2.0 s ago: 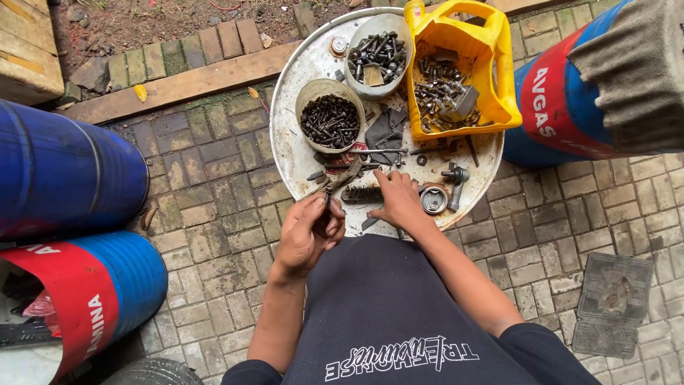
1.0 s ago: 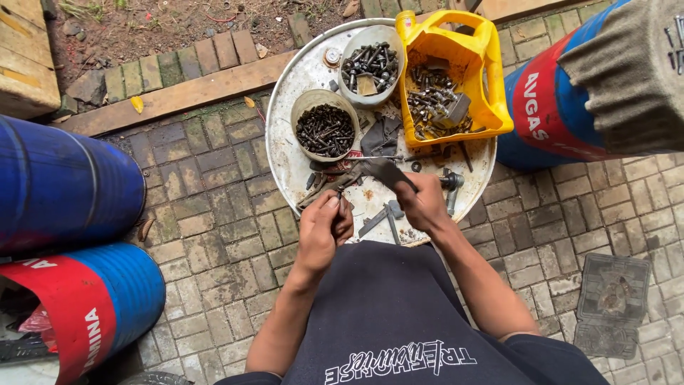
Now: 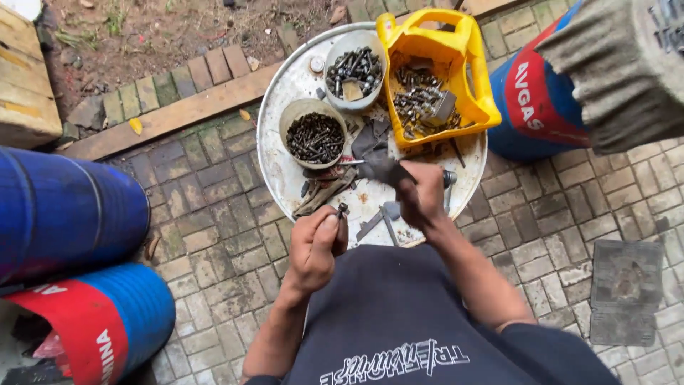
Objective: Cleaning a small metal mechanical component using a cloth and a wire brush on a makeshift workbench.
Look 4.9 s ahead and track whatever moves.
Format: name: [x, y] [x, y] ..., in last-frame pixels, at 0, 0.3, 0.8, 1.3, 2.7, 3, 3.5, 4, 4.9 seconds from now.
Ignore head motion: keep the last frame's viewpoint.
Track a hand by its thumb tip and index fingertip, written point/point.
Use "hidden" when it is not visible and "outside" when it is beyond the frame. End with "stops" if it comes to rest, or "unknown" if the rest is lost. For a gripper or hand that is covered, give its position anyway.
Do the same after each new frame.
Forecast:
small dark metal bolt: [340, 213] [343, 215] [358, 218] [354, 196] [371, 213] [367, 200] [367, 201] [359, 199] [364, 203]
wooden-handled wire brush: [387, 173] [391, 173] [427, 161] [414, 232] [397, 195] [448, 166] [439, 143] [387, 188] [394, 169]
left hand: [331, 213]/[340, 247] [333, 217]/[338, 251] [351, 221]/[361, 250] [349, 200]/[363, 216] [365, 227]/[374, 231] [361, 206]/[367, 223] [364, 208]/[369, 229] [358, 208]/[360, 233] [356, 210]/[360, 237]
right hand: [399, 183]/[402, 200] [392, 183]/[415, 190] [362, 224]/[399, 214] [455, 266]/[406, 229] [412, 186]/[405, 202] [380, 211]/[418, 199] [370, 205]/[399, 203] [401, 193]/[400, 202] [415, 183]/[408, 183]

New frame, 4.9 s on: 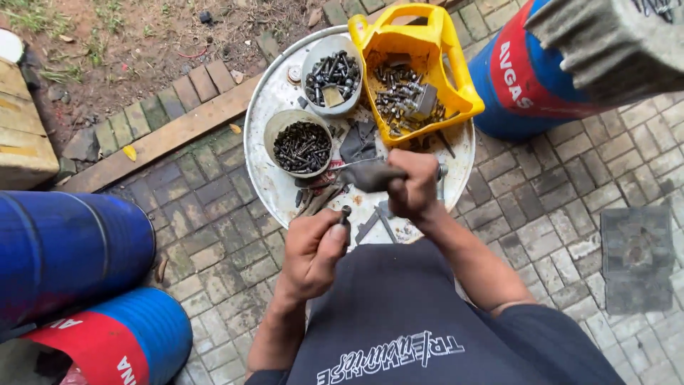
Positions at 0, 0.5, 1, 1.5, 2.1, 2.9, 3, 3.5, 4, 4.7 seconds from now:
small dark metal bolt: [344, 215] [351, 232] [352, 222] [346, 212] [341, 209] [346, 228] [328, 227] [337, 223] [346, 219] [348, 234]
wooden-handled wire brush: [374, 175] [382, 209] [426, 168] [383, 183] [363, 201] [368, 211] [364, 154] [357, 222] [418, 207] [373, 213]
left hand: [337, 223]/[345, 249] [347, 239]/[353, 252] [346, 229]/[350, 245] [342, 217]/[352, 238] [340, 220]/[346, 235] [343, 237]/[352, 242] [320, 238]/[330, 246] [341, 228]/[351, 237] [337, 221]/[347, 224] [341, 235]/[358, 240]
right hand: [394, 187]/[391, 186] [395, 176]/[397, 179] [353, 239]/[389, 218] [343, 216]/[361, 212] [387, 206]/[382, 196] [411, 219]/[383, 199] [388, 161]/[399, 171] [398, 219]/[396, 207] [426, 198]/[419, 209] [417, 220]/[397, 206]

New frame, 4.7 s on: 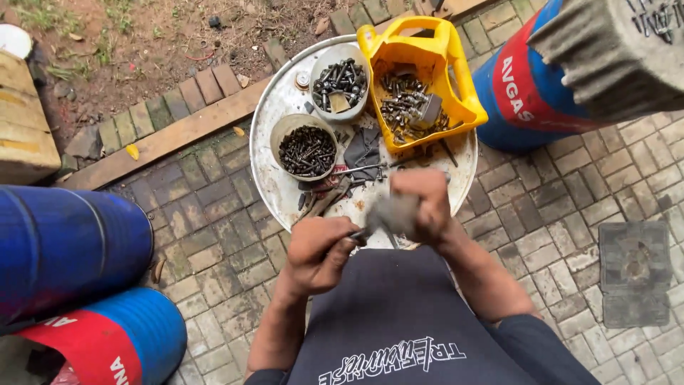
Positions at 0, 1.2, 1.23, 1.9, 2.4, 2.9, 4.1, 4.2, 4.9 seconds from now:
small dark metal bolt: [358, 235] [350, 211] [346, 207] [314, 211] [316, 214] hidden hidden hidden hidden
wooden-handled wire brush: [392, 214] [384, 192] [386, 190] [347, 212] [375, 192] stops
dirty olive-grey rag: [329, 197] [329, 197] [329, 197] [329, 197] [302, 206] [296, 244] [323, 222] [328, 224] [319, 278]
left hand: [352, 236]/[367, 242] [348, 218]/[359, 231] [345, 216]/[356, 228] [309, 214]/[326, 224] [310, 220]/[327, 230] [341, 216]/[340, 229] [359, 235]/[366, 201] [363, 235]/[371, 212] [354, 221]/[345, 201]
right hand: [427, 225]/[404, 211] [404, 199]/[398, 195] [398, 197]/[401, 200] [362, 221]/[380, 205] [329, 210]/[324, 201] [346, 212]/[343, 198] [355, 189]/[352, 182] [364, 188]/[362, 178] [361, 203]/[354, 193]

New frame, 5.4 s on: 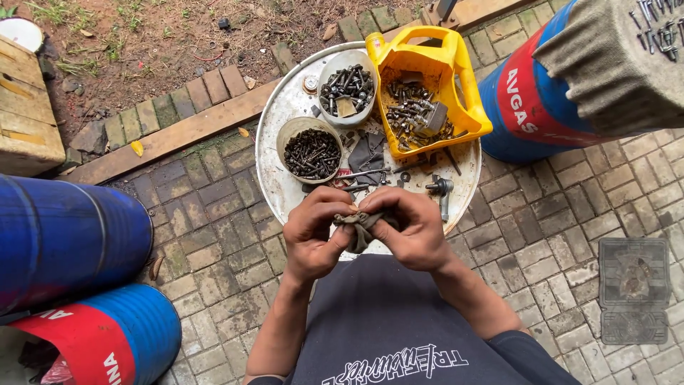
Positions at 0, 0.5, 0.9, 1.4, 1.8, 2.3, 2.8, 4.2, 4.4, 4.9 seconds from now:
small dark metal bolt: hidden hidden [345, 228] [351, 223] [356, 218] [353, 216] [351, 214] [336, 206] [338, 198] [335, 198]
wooden-handled wire brush: [378, 189] [378, 189] [378, 189] [378, 189] [378, 189] [378, 189] [378, 189] [378, 189] [378, 189] [383, 215]
dirty olive-grey rag: [359, 227] [348, 219] [362, 243] [345, 235] [355, 238] [357, 237] [376, 229] [351, 196] [356, 196] [349, 192]
left hand: [355, 220]/[356, 212] [357, 220]/[361, 215] [356, 235]/[356, 221] [350, 228]/[350, 210] [351, 228]/[350, 212] [360, 226]/[350, 202] [352, 222]/[343, 206] [339, 216]/[328, 211] [341, 210]/[333, 208] [339, 207]/[328, 204]
right hand: [363, 219]/[366, 209] [362, 226]/[377, 229] [369, 217]/[383, 210] [358, 232]/[365, 217] [372, 218]/[367, 206] [373, 211]/[374, 201] [362, 222]/[359, 210] [367, 232]/[371, 211] [376, 224]/[371, 208] [400, 238]/[395, 218]

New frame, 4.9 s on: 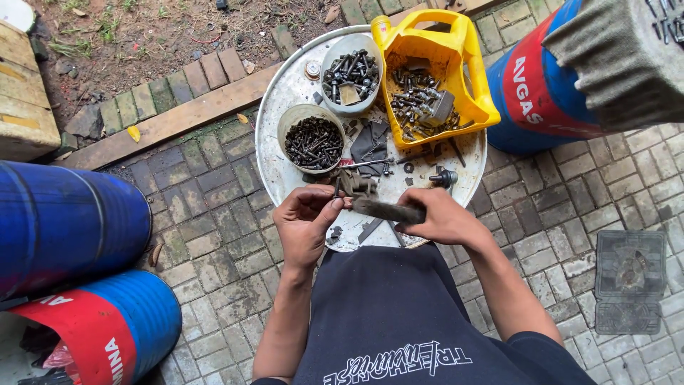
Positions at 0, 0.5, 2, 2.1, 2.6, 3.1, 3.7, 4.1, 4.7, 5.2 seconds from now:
small dark metal bolt: [337, 189] hidden hidden hidden [353, 200] [361, 208] [358, 204] [356, 205] hidden hidden
wooden-handled wire brush: [389, 211] [405, 206] [391, 220] [398, 209] [397, 187] [419, 174] [402, 199] [393, 194] [388, 224] [386, 199]
left hand: [340, 199]/[329, 196] [370, 207]/[358, 205] [370, 219]/[355, 214] [358, 216]/[350, 217] [351, 209]/[343, 204] [361, 211]/[370, 208] [356, 207]/[365, 210] [355, 210]/[364, 214] [360, 211]/[368, 213] [350, 215]/[359, 215]
right hand: [402, 230]/[397, 209] [415, 224]/[379, 193] [397, 221]/[367, 180] [401, 213]/[377, 171] [350, 220]/[366, 167] [359, 203]/[370, 180] [400, 193]/[391, 167] [397, 195]/[386, 165] [396, 225]/[376, 183] [388, 188]/[377, 169]

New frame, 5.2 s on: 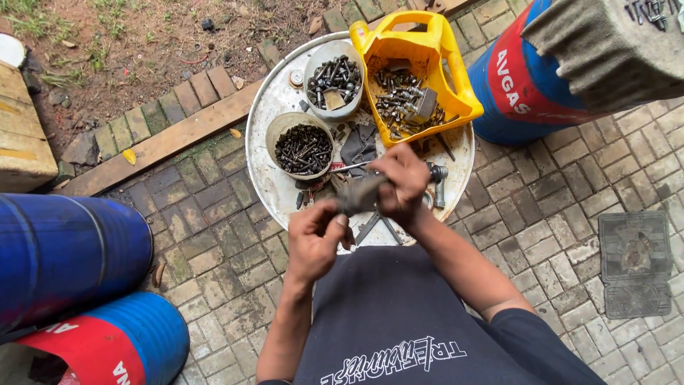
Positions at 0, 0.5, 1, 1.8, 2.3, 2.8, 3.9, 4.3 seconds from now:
small dark metal bolt: hidden hidden [347, 200] [319, 226] [320, 207] hidden hidden [340, 215]
wooden-handled wire brush: [362, 194] [372, 162] [361, 176] [358, 173] [354, 243] stops
dirty olive-grey rag: [331, 188] [331, 188] [331, 188] [331, 188] [339, 190] [350, 189] [366, 236] [377, 216]
left hand: [342, 217]/[352, 216] [338, 212]/[349, 215] [345, 204]/[359, 209] [315, 232]/[333, 236] [312, 216]/[331, 219] [324, 209]/[342, 221] [348, 219]/[342, 221] [333, 227]/[337, 221]
right hand: [377, 187]/[366, 170] [341, 208]/[348, 182] [401, 173]/[364, 193] [372, 163]/[380, 172] [355, 204]/[363, 190] [367, 198]/[375, 196] [356, 212]/[364, 212] [386, 199]/[387, 195]

